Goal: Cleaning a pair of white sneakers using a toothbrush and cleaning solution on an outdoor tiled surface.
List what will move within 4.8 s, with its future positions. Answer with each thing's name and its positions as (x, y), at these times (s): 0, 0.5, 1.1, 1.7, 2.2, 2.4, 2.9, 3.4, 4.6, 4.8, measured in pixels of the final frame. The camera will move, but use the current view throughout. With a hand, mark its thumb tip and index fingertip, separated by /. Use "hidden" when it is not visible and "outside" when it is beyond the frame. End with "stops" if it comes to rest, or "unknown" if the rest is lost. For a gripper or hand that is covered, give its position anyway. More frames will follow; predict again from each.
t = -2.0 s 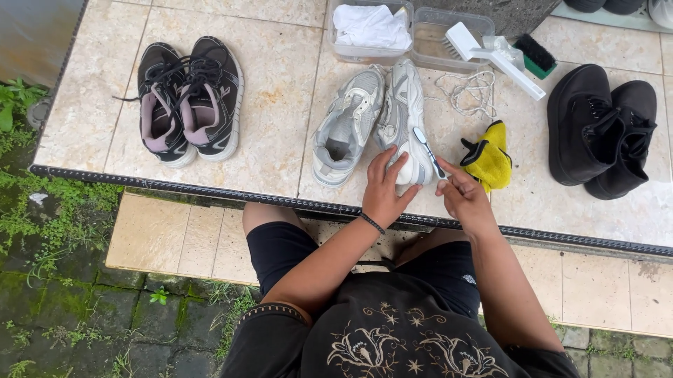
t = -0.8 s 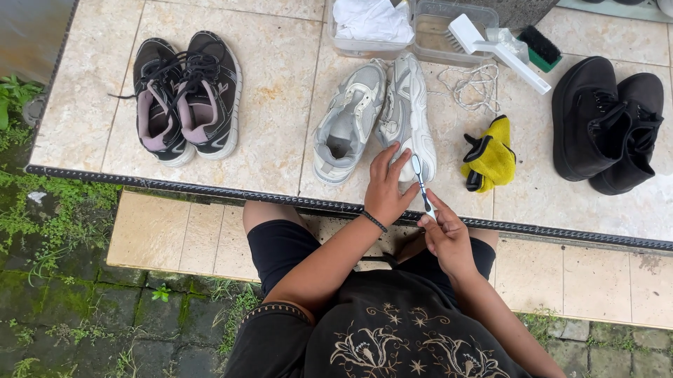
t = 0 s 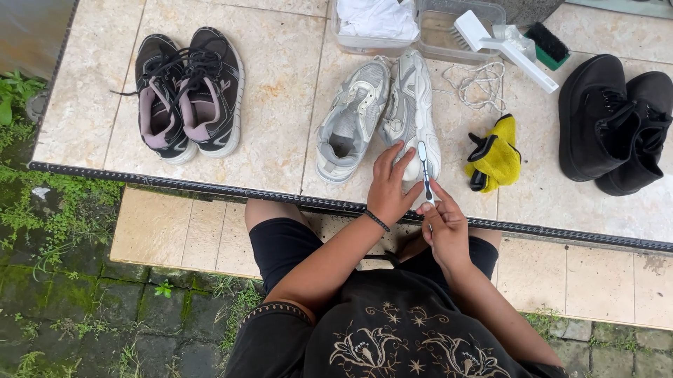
blue and white toothbrush: (426, 176) (426, 185) (426, 183) (425, 178) (421, 160) (425, 184) (423, 163) (426, 171) (440, 195) (435, 177)
right hand: (426, 204)/(432, 181) (426, 210)/(431, 189) (427, 207)/(431, 185) (428, 202)/(431, 180) (424, 183)/(426, 160) (428, 205)/(429, 184) (426, 184)/(429, 162) (431, 192)/(432, 170) (445, 214)/(445, 189) (442, 195)/(442, 172)

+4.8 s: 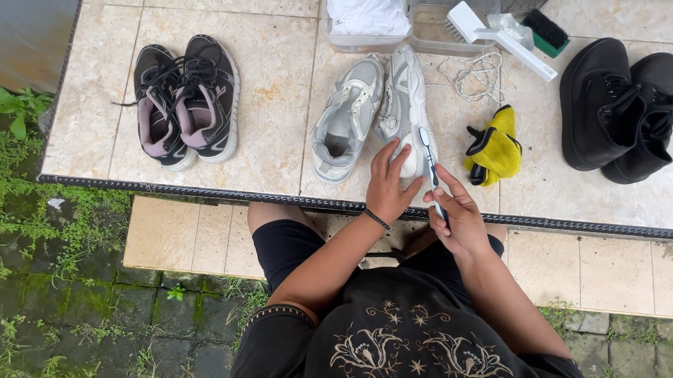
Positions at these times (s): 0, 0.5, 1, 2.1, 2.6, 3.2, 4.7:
blue and white toothbrush: (432, 172) (433, 196) (429, 175) (432, 167) (437, 185) (450, 192) (438, 183)
right hand: (439, 190)/(438, 166) (434, 211)/(434, 185) (433, 188)/(432, 163) (436, 178)/(436, 155) (440, 196)/(440, 172) (454, 203)/(454, 180) (445, 195)/(442, 171)

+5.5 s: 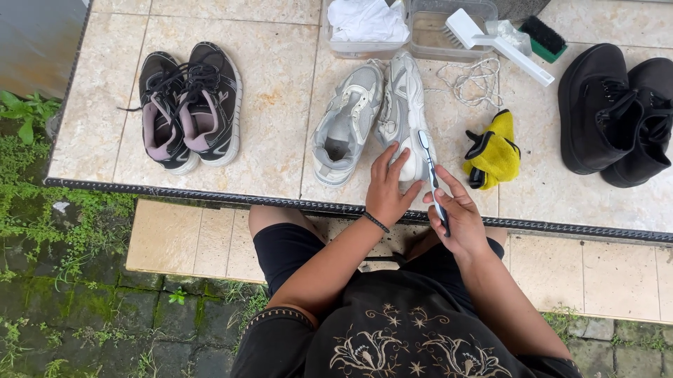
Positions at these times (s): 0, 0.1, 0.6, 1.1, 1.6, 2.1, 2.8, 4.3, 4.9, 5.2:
blue and white toothbrush: (433, 181) (429, 171) (433, 186) (433, 194) (426, 176) (427, 172) (422, 176) (426, 173) (430, 172) (435, 199)
right hand: (440, 192)/(439, 168) (435, 182)/(435, 159) (439, 197)/(439, 174) (436, 207)/(428, 191) (430, 187)/(423, 172) (431, 181)/(423, 167) (427, 186)/(418, 172) (430, 184)/(423, 169) (433, 181)/(426, 166) (437, 211)/(430, 196)

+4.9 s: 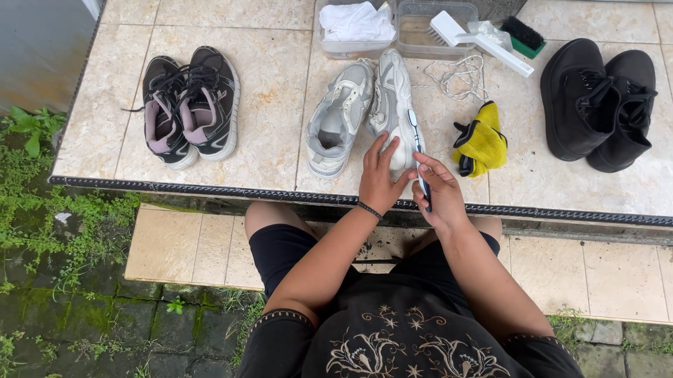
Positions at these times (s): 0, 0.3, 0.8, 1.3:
blue and white toothbrush: (420, 160) (426, 186) (418, 171) (418, 165)
right hand: (423, 169)/(416, 155) (428, 197)/(421, 183) (421, 183)/(415, 168) (418, 175)/(411, 162)

